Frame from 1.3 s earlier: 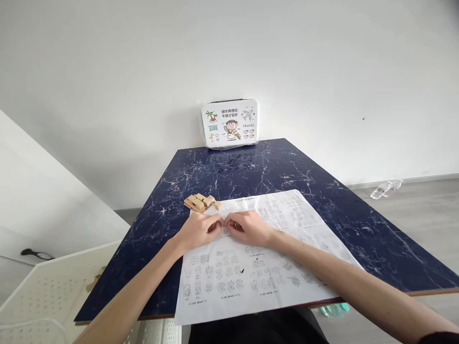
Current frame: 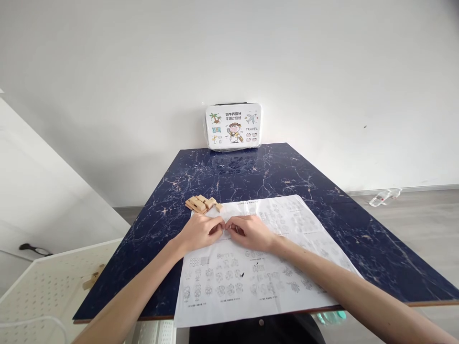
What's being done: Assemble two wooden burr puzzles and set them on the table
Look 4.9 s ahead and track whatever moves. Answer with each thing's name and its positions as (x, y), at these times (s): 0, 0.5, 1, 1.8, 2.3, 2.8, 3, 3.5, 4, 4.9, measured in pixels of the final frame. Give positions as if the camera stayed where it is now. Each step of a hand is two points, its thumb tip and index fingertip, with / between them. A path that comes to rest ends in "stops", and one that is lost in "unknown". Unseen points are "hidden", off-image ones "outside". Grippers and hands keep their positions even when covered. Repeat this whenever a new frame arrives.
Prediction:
flat slotted wooden slat: (193, 207) hidden hidden hidden hidden (201, 205) (205, 206) (209, 209) (218, 218) (228, 215)
left hand: (217, 226)/(221, 230) (210, 206)/(202, 192) (211, 209)/(196, 192) (212, 210)/(201, 193) (215, 213)/(203, 193) (216, 209)/(203, 189) (220, 213)/(208, 191) (221, 214)/(213, 194) (230, 235)/(225, 201) (198, 199)/(197, 204)
right hand: (233, 231)/(228, 234) (233, 230)/(227, 234) (232, 231)/(227, 233) (233, 231)/(227, 234) (233, 231)/(226, 234) (233, 231)/(227, 233) (233, 231)/(227, 233) (233, 231)/(227, 233) (227, 218)/(227, 227) (228, 216)/(235, 223)

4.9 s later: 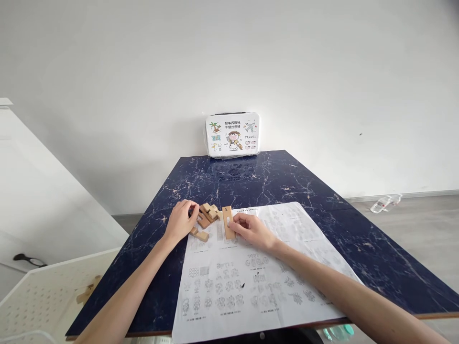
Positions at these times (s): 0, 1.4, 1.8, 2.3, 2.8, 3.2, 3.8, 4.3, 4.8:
flat notched wooden slat: (204, 220) (204, 220) (204, 220) (204, 220) (210, 217) (209, 216) (209, 210) (221, 213) (217, 222)
flat notched wooden slat: hidden (201, 210) (203, 226) stops
left hand: (198, 206)/(198, 211) (195, 199)/(189, 210) (203, 210)/(189, 222) (202, 210)/(207, 207) (205, 214)/(207, 206) (205, 217)/(202, 216) (208, 212)/(201, 213) (219, 213)/(223, 212) (231, 243)/(228, 206)
right hand: (228, 223)/(235, 231) (227, 223)/(235, 231) (227, 224)/(234, 231) (227, 224)/(234, 231) (227, 223)/(234, 231) (227, 224)/(235, 231) (228, 222)/(231, 228) (229, 222)/(227, 226) (227, 225)/(227, 230)

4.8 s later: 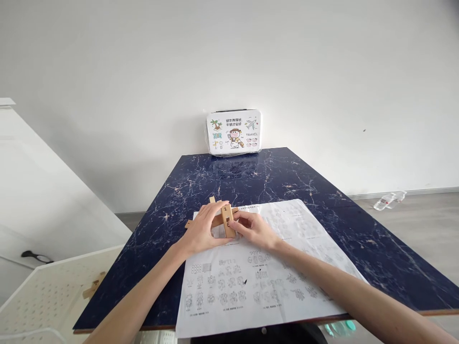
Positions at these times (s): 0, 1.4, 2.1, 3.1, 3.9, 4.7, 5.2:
flat notched wooden slat: (219, 219) (231, 217) (232, 216) (234, 216) (233, 218) (234, 215) (233, 213)
left hand: (233, 240)/(229, 203) (225, 228)/(222, 202) (226, 229)/(223, 200) (228, 229)/(225, 201) (227, 232)/(225, 203) (231, 236)/(224, 197) (231, 235)/(222, 199)
right hand: (229, 223)/(229, 227) (235, 220)/(244, 219) (233, 218)/(243, 219) (234, 220)/(243, 219) (235, 220)/(246, 220) (238, 213)/(242, 213) (243, 205)/(241, 212)

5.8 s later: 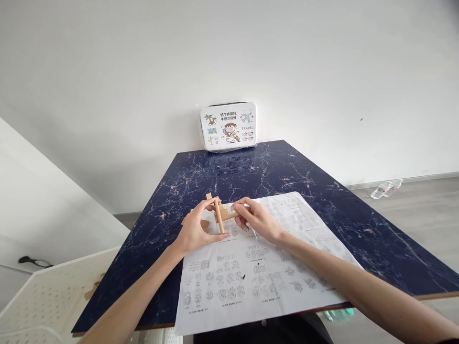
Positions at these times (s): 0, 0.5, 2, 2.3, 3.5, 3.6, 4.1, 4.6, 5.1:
flat slotted wooden slat: (219, 217) (220, 217) (224, 219) (223, 218) (228, 203) (227, 204) (222, 210) (222, 210) (221, 214)
flat notched wooden slat: (226, 214) (226, 216) (219, 221) (218, 220) (227, 203) (226, 204) (221, 210) (221, 210) (219, 213)
flat notched wooden slat: (204, 224) (204, 224) (204, 224) (204, 224) (200, 223) (200, 222) (190, 205) (197, 203) (201, 201)
left hand: (230, 233)/(219, 200) (232, 238)/(219, 202) (234, 238)/(227, 200) (234, 236)/(227, 200) (201, 203)/(195, 221) (201, 203)/(193, 221) (187, 189)/(188, 206) (198, 196)/(202, 189) (204, 198)/(204, 200)
right hand: (236, 204)/(236, 211) (234, 205)/(235, 212) (230, 210)/(228, 215) (231, 209)/(228, 214) (239, 199)/(238, 204) (237, 200)/(237, 205) (231, 211)/(227, 211) (233, 214)/(226, 212) (232, 217)/(225, 214)

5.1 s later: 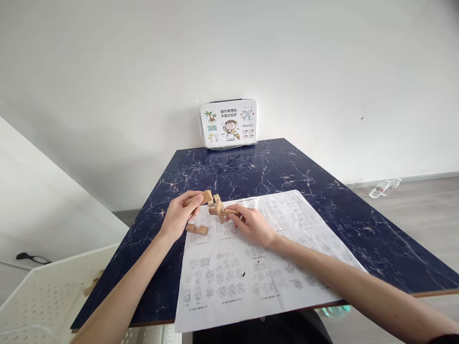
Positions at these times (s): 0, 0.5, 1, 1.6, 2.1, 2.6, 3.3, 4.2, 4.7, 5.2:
flat slotted wooden slat: (220, 212) (217, 217) (211, 229) (214, 234) (214, 236) (216, 227) (218, 215) (218, 215) (224, 208) (267, 180)
flat notched wooden slat: (219, 211) (222, 217) (221, 229) (220, 230) (219, 231) (223, 226) (224, 217) (226, 214) (224, 208) (265, 180)
flat notched wooden slat: (201, 199) (204, 211) (204, 232) (205, 232) (205, 231) (210, 223) (217, 216) (217, 218) (224, 208) (265, 180)
left hand: (203, 196)/(204, 197) (199, 192)/(200, 207) (213, 204)/(211, 212) (220, 205)/(215, 204) (223, 208)/(215, 207) (217, 200)/(220, 213) (220, 226)/(224, 207) (220, 232)/(225, 211) (218, 218)/(219, 197) (209, 207)/(210, 205)
right hand: (232, 215)/(224, 212) (228, 220)/(222, 220) (225, 232)/(216, 231) (225, 232)/(215, 231) (225, 235)/(215, 232) (225, 230)/(217, 229) (229, 220)/(225, 218) (232, 220)/(226, 211) (232, 208)/(228, 207) (269, 179)/(272, 179)

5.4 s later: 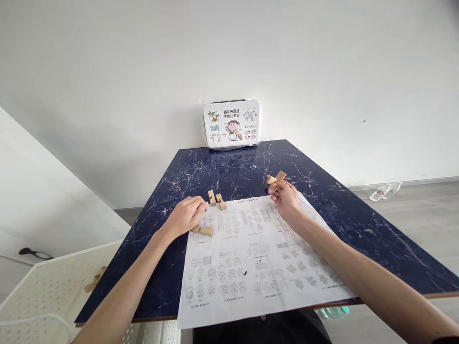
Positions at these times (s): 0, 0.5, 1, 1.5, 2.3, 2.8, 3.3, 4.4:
notched wooden block: (204, 230) (206, 230) (208, 218) (213, 222) stops
notched wooden block: (221, 202) (221, 202) (221, 202) (221, 202) (221, 202) (226, 204) (230, 205) (230, 199)
left hand: (205, 204)/(205, 214) (214, 223)/(200, 228) (208, 205)/(207, 212) (209, 204)/(214, 210) (209, 203)/(213, 202) (207, 204)/(217, 197) (205, 200)/(204, 199) (207, 196)/(213, 204)
right hand: (277, 182)/(282, 182) (278, 177)/(281, 177) (237, 219)/(227, 209) (229, 227)/(218, 210) (227, 227)/(217, 209) (231, 219)/(221, 209) (236, 207)/(237, 206) (238, 200)/(237, 206)

